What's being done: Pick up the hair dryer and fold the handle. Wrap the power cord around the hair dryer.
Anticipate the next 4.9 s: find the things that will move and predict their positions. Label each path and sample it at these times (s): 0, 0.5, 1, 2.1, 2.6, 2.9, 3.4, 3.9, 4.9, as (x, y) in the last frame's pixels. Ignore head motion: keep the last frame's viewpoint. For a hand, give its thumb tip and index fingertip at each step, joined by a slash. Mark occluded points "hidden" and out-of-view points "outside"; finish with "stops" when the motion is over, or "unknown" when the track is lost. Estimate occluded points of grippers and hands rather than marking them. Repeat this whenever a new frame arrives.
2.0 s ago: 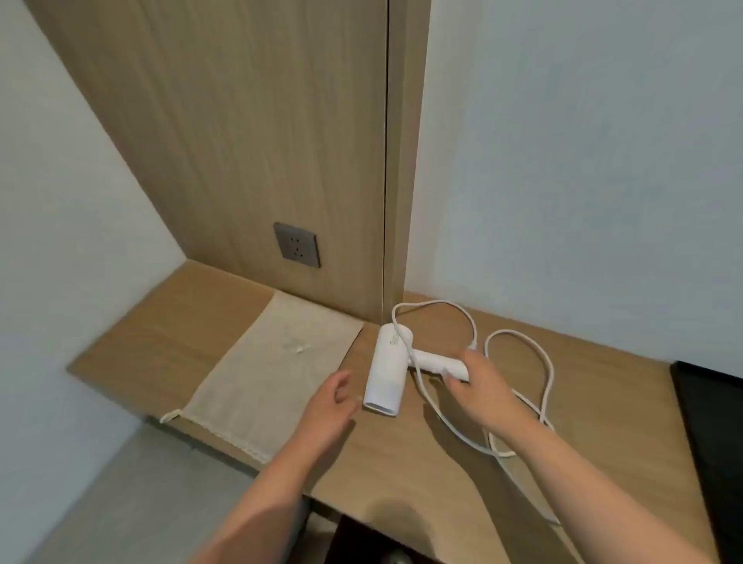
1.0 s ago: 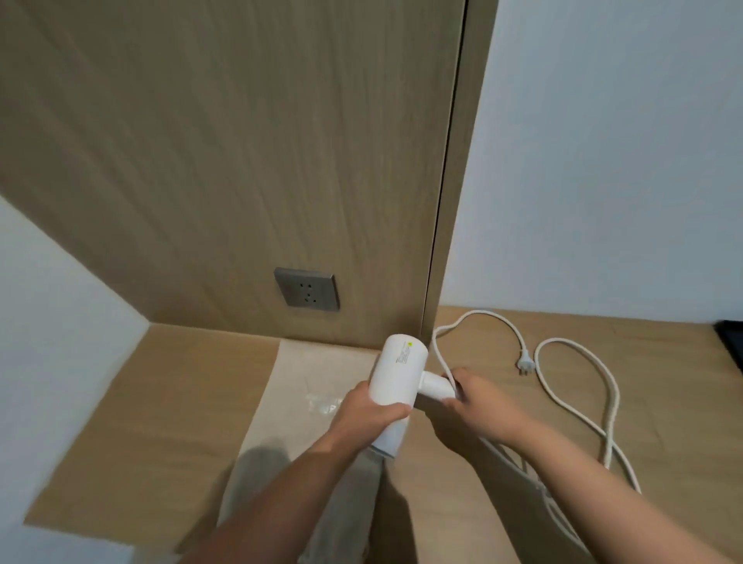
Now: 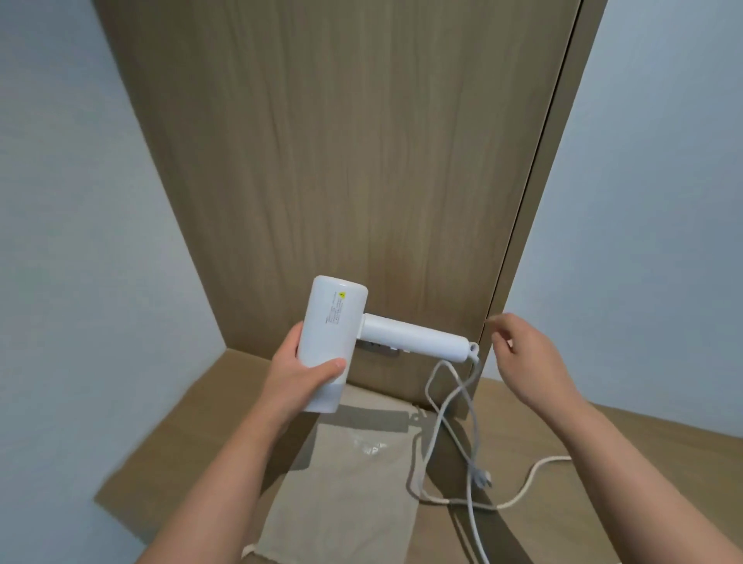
white hair dryer with power cord: (337, 340) (361, 286) (361, 270) (386, 273) (398, 304) (422, 314) (425, 347) (397, 293) (391, 349)
left hand: (343, 362)/(330, 327) (372, 302)/(358, 269) (367, 278)/(364, 252) (389, 230)/(373, 242) (388, 266)/(379, 279) (401, 336)/(368, 254) (373, 378)/(399, 292) (386, 348)/(346, 261) (356, 383)/(363, 304)
right hand: (497, 332)/(487, 319) (440, 309)/(471, 318) (436, 288)/(459, 304) (451, 262)/(450, 291) (438, 289)/(440, 313) (447, 283)/(470, 309) (441, 295)/(441, 305) (468, 322)/(475, 342) (487, 279)/(475, 283)

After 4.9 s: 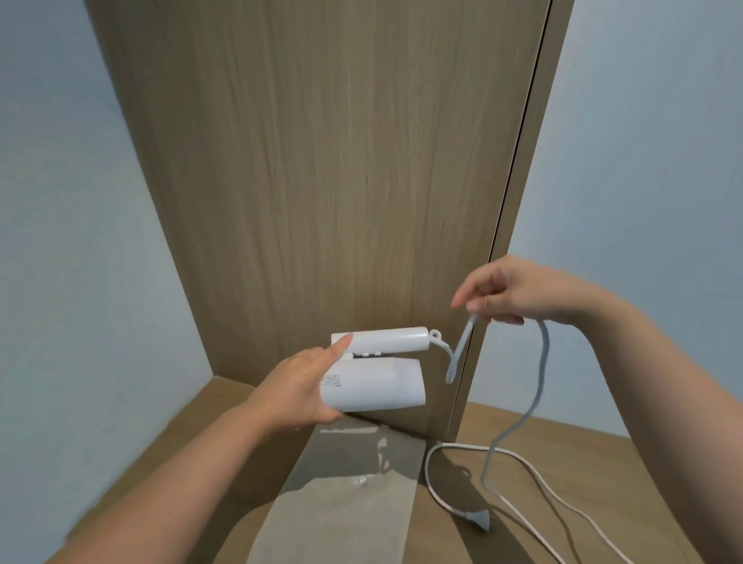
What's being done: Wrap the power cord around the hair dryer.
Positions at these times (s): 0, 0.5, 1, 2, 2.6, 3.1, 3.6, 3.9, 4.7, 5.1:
white hair dryer with power cord: (376, 372) (372, 334) (374, 360) (405, 411) (401, 395) (401, 362) (409, 361) (407, 357) (383, 361) (386, 353)
left hand: (342, 407)/(349, 329) (356, 386)/(337, 301) (358, 416)/(341, 335) (359, 449)/(383, 367) (367, 443)/(374, 366) (385, 421)/(368, 331) (392, 420)/(378, 329) (399, 422)/(379, 336) (376, 403)/(364, 345) (380, 394)/(348, 321)
right hand: (465, 304)/(454, 307) (453, 315)/(462, 329) (455, 351)/(451, 373) (413, 351)/(410, 363) (447, 304)/(437, 317) (455, 351)/(420, 351) (444, 360)/(421, 349) (435, 359)/(422, 340) (409, 390)/(399, 363) (424, 362)/(416, 378)

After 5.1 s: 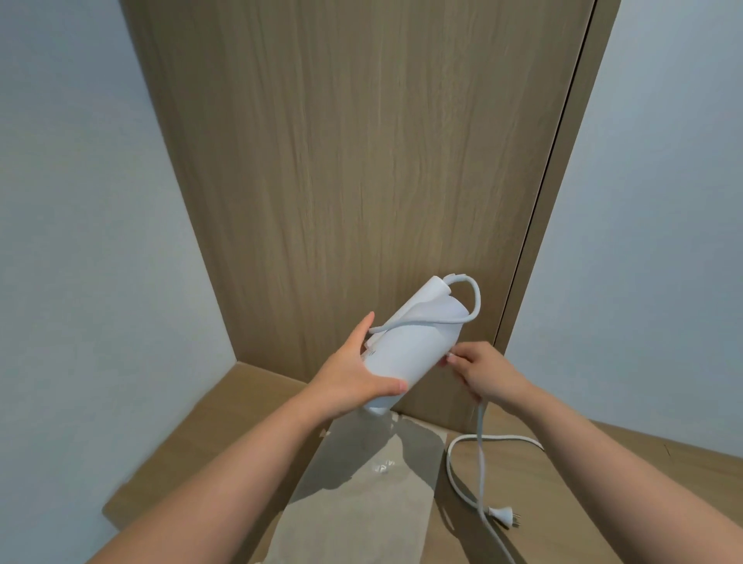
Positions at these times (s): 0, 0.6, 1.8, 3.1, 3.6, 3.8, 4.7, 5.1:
white hair dryer with power cord: (411, 343) (421, 348) (444, 410) (445, 410) (435, 405) (400, 355) (404, 343) (412, 353)
left hand: (406, 385)/(374, 310) (411, 396)/(387, 312) (398, 449)/(437, 370) (390, 427)/(424, 350) (387, 448)/(409, 353) (387, 406)/(368, 316) (390, 385)/(366, 303) (388, 383)/(391, 299)
right hand: (449, 354)/(441, 369) (451, 404)/(460, 423) (438, 343)/(442, 352) (430, 341)/(426, 361) (448, 352)/(455, 371) (472, 350)/(462, 363) (419, 387)/(432, 403) (435, 408)/(454, 419)

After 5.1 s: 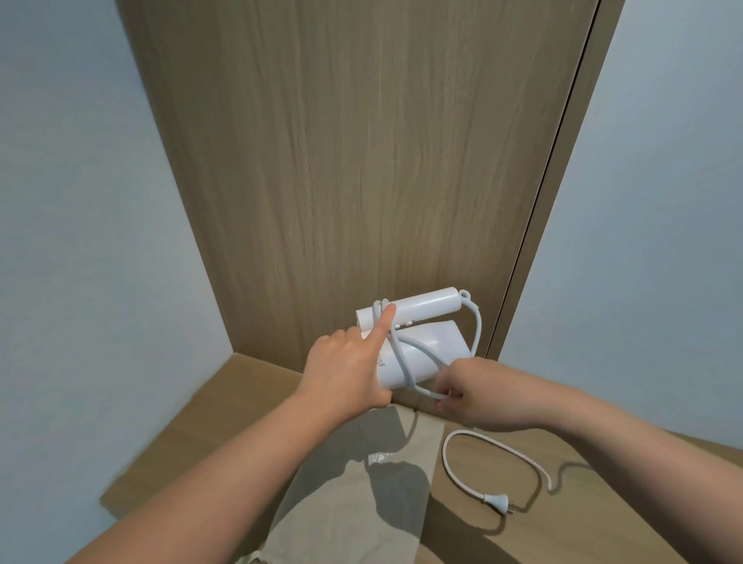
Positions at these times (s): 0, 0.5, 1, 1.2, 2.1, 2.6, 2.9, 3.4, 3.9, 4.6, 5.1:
white hair dryer with power cord: (412, 344) (405, 374) (425, 391) (424, 393) (435, 421) (422, 418) (414, 399) (401, 368) (389, 354) (396, 355) (399, 386)
left hand: (387, 374)/(391, 290) (353, 417)/(381, 339) (372, 425)/(412, 339) (372, 423)/(415, 349) (383, 450)/(419, 383) (371, 440)/(411, 382) (371, 433)/(390, 364) (384, 419)/(375, 335) (387, 400)/(364, 333) (382, 388)/(375, 314) (350, 433)/(382, 363)
right hand: (435, 399)/(454, 410) (427, 338)/(434, 353) (412, 328)/(437, 333) (406, 330)/(436, 332) (443, 356)/(416, 358) (425, 349)/(409, 359) (436, 337)/(427, 346) (452, 375)/(457, 401) (428, 387)/(454, 409) (424, 410)/(446, 422) (432, 377)/(433, 391)

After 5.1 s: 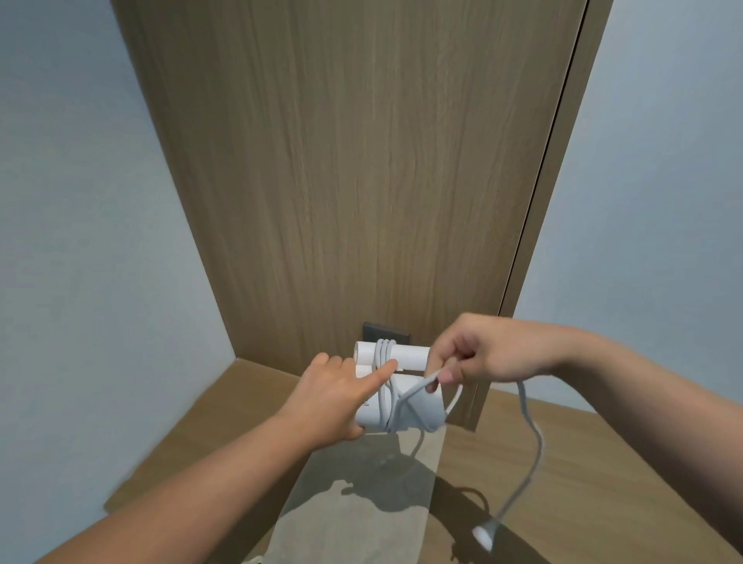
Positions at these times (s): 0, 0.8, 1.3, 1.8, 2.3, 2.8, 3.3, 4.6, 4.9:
white hair dryer with power cord: (397, 390) (424, 410) (419, 409) (429, 419) (437, 430) (432, 429) (395, 378) (363, 344) (356, 327)
left hand: (349, 437)/(381, 366) (391, 450)/(410, 359) (380, 447)/(402, 373) (392, 453)/(417, 368) (404, 465)/(421, 376) (394, 462)/(421, 375) (390, 426)/(379, 343) (344, 363)/(364, 367) (334, 343)/(364, 353)
right hand: (429, 380)/(429, 394) (416, 310)/(418, 318) (450, 331)/(456, 346) (432, 350)/(424, 357) (419, 377)/(418, 365) (403, 372)/(409, 371) (436, 347)/(439, 355) (403, 409)/(398, 392) (391, 402)/(385, 370)

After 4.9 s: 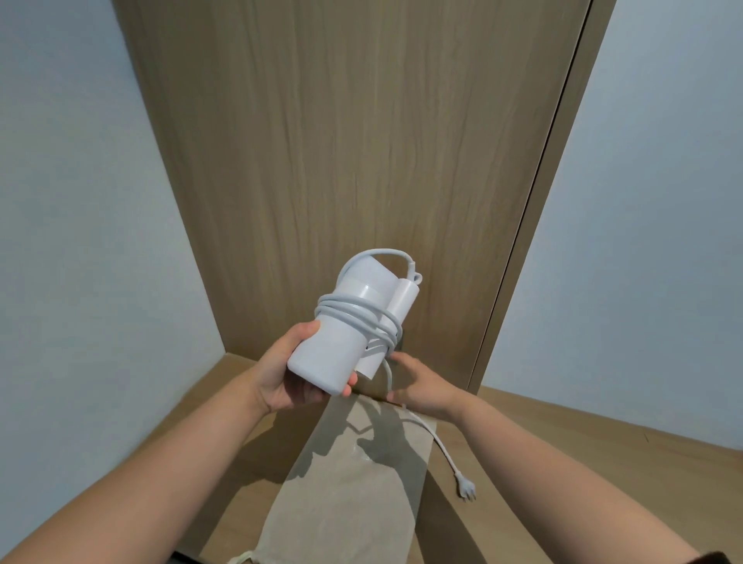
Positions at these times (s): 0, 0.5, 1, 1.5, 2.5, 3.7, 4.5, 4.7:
white hair dryer with power cord: (352, 322) (355, 351) (402, 373) (393, 401) (404, 408) (394, 394) (391, 377) (392, 386)
left hand: (332, 336)/(360, 348) (349, 360)/(347, 345) (387, 400)/(394, 326) (356, 431)/(386, 362) (388, 445)/(401, 364) (393, 421)/(389, 347) (396, 404)/(373, 325) (401, 412)/(377, 335)
right hand: (384, 397)/(378, 366) (429, 374)/(430, 383) (427, 427)/(450, 430) (430, 339)/(451, 340) (431, 348)/(440, 355) (403, 391)/(394, 346) (405, 351)/(394, 344) (390, 350)/(386, 358)

